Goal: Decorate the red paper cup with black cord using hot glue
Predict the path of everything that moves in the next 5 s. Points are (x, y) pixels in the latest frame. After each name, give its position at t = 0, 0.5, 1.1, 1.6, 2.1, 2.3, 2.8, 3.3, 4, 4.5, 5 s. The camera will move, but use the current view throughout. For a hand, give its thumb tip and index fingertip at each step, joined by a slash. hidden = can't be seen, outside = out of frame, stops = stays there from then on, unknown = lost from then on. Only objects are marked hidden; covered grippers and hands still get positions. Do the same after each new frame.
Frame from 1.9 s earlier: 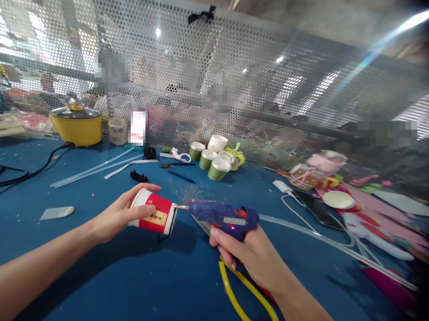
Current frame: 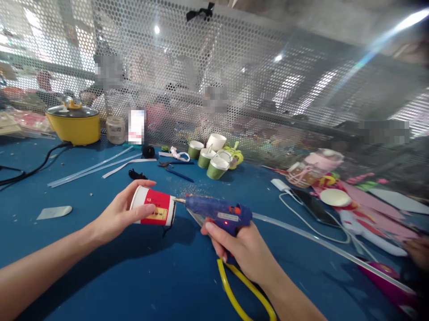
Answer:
red paper cup: (153, 207) (153, 208) (154, 207) (170, 238) (168, 237) (167, 235) (160, 229) (164, 219) stops
blue hot glue gun: (220, 215) (224, 215) (227, 214) (214, 211) (208, 209) (211, 209) (208, 213) (211, 223) (207, 229) (209, 227) (209, 230)
black cord: (172, 217) (172, 214) (171, 205) (176, 219) (166, 221) (164, 220) (161, 213) (153, 213) stops
left hand: (157, 201)/(155, 185) (155, 198)/(155, 186) (153, 189)/(153, 196) (182, 250)/(177, 219) (172, 240)/(170, 205) (171, 236)/(166, 198) (172, 224)/(159, 205) (168, 223)/(160, 199) stops
right hand: (204, 221)/(204, 236) (209, 221)/(209, 232) (209, 219)/(206, 231) (195, 220)/(191, 214) (193, 219)/(187, 212) (196, 226)/(188, 214) (191, 223)/(187, 220) (193, 228)/(196, 243) (189, 238)/(196, 251) (191, 234)/(198, 252) (190, 238)/(197, 254)

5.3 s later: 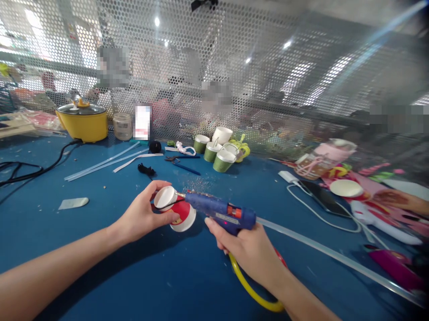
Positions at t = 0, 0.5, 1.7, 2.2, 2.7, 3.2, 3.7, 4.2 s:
right hand: (206, 219)/(214, 233) (206, 222)/(214, 236) (207, 224)/(212, 236) (209, 219)/(223, 242) (209, 220)/(223, 242) (210, 219)/(217, 236) (210, 220)/(215, 235) (207, 225)/(214, 240)

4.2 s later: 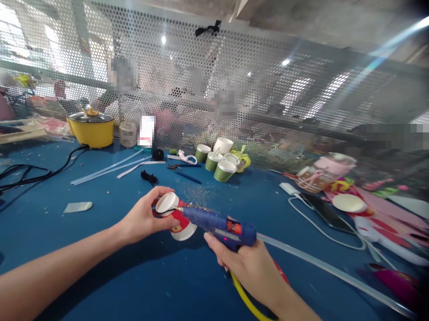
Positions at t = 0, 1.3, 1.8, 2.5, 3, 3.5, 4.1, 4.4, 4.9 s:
red paper cup: (177, 218) (177, 221) (176, 236) (174, 240) (176, 246) (176, 254) (173, 266) (172, 267) (172, 258)
blue hot glue gun: (223, 226) (218, 197) (219, 205) stops
black cord: (169, 210) (174, 209) (179, 219) (183, 223) (184, 227) (184, 232) stops
left hand: (181, 223)/(174, 196) (178, 222)/(174, 199) (178, 236)/(180, 209) (178, 244)/(183, 214) (177, 251)/(185, 216) (177, 259)/(188, 223) (171, 261)/(191, 223) (169, 260)/(191, 222) (169, 255)/(189, 214)
right hand: (206, 233)/(213, 249) (217, 195)/(223, 205) (188, 222)/(192, 225) (197, 221)/(197, 228) (195, 221)/(194, 228) (193, 225)/(185, 222) (193, 231)/(188, 235) (192, 231)/(189, 235) (190, 227)/(186, 233)

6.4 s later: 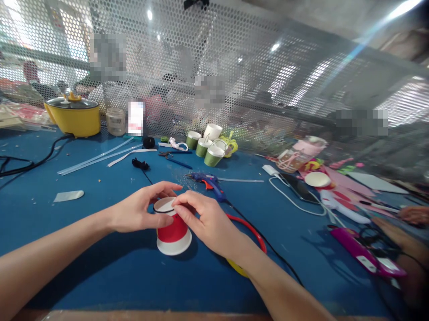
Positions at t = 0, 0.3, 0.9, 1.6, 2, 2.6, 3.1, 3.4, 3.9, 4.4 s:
red paper cup: (172, 227) (171, 228) (172, 230) (171, 213) (170, 205) (169, 215) (168, 207) (168, 204) (166, 201) (165, 201)
blue hot glue gun: (210, 182) (210, 182) (210, 182) (210, 182) (210, 182) (211, 174) (213, 169) (213, 180) (205, 195) (202, 195)
black cord: (170, 211) (170, 211) (170, 208) (174, 200) (173, 197) (173, 206) (167, 198) (166, 197) (161, 196) (161, 196)
left hand: (173, 219)/(182, 191) (167, 214)/(180, 192) (174, 206)/(181, 190) (168, 201)/(174, 180) (165, 198)/(171, 176) (163, 209)/(168, 185) (162, 202)/(164, 177) (162, 200)/(164, 175) (160, 195)/(159, 174) (159, 195)/(159, 173)
right hand: (178, 206)/(173, 211) (177, 207)/(172, 212) (176, 208)/(170, 211) (181, 203)/(180, 201) (200, 182)/(197, 184) (216, 186)/(214, 181) (212, 177)/(212, 183) (205, 197)/(202, 202) (199, 207)/(196, 209) (201, 205)/(195, 209)

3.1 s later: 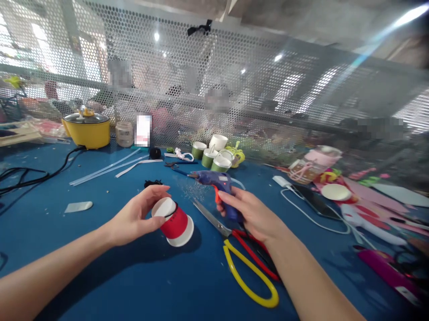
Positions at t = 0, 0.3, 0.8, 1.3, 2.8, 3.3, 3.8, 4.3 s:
blue hot glue gun: (218, 185) (219, 198) (213, 213) (212, 216) (215, 214) (214, 212) (215, 212) (213, 219)
right hand: (218, 191)/(218, 197) (211, 212)/(208, 217) (205, 223)/(202, 224) (207, 221)/(201, 225) (211, 221)/(204, 224) (212, 216)/(205, 223) (210, 215)/(205, 224) (207, 224)/(202, 228)

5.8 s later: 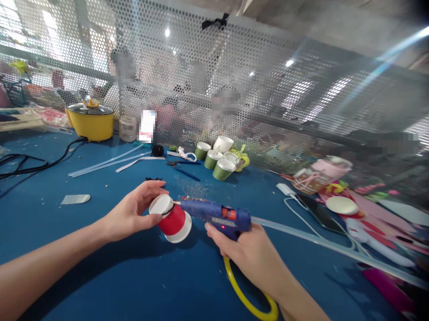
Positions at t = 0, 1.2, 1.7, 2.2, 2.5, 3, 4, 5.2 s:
red paper cup: (172, 219) (183, 235) (178, 257) (172, 257) (172, 258) (172, 258) (172, 262) (166, 259)
blue hot glue gun: (219, 216) (220, 195) (222, 201) stops
black cord: (168, 211) (183, 215) (181, 231) (182, 231) (180, 232) (180, 231) (178, 235) (175, 231)
left hand: (165, 216)/(167, 185) (177, 219)/(184, 192) (171, 238)/(185, 208) (170, 239)/(183, 210) (168, 241)/(184, 211) (171, 242)/(184, 211) (170, 243)/(183, 213) (170, 224)/(181, 206)
right hand: (209, 225)/(212, 244) (220, 198)/(223, 201) (188, 229)/(193, 233) (195, 227)/(200, 232) (194, 230)/(195, 237) (191, 227)/(193, 233) (187, 231)/(179, 230) (186, 233)/(180, 234)

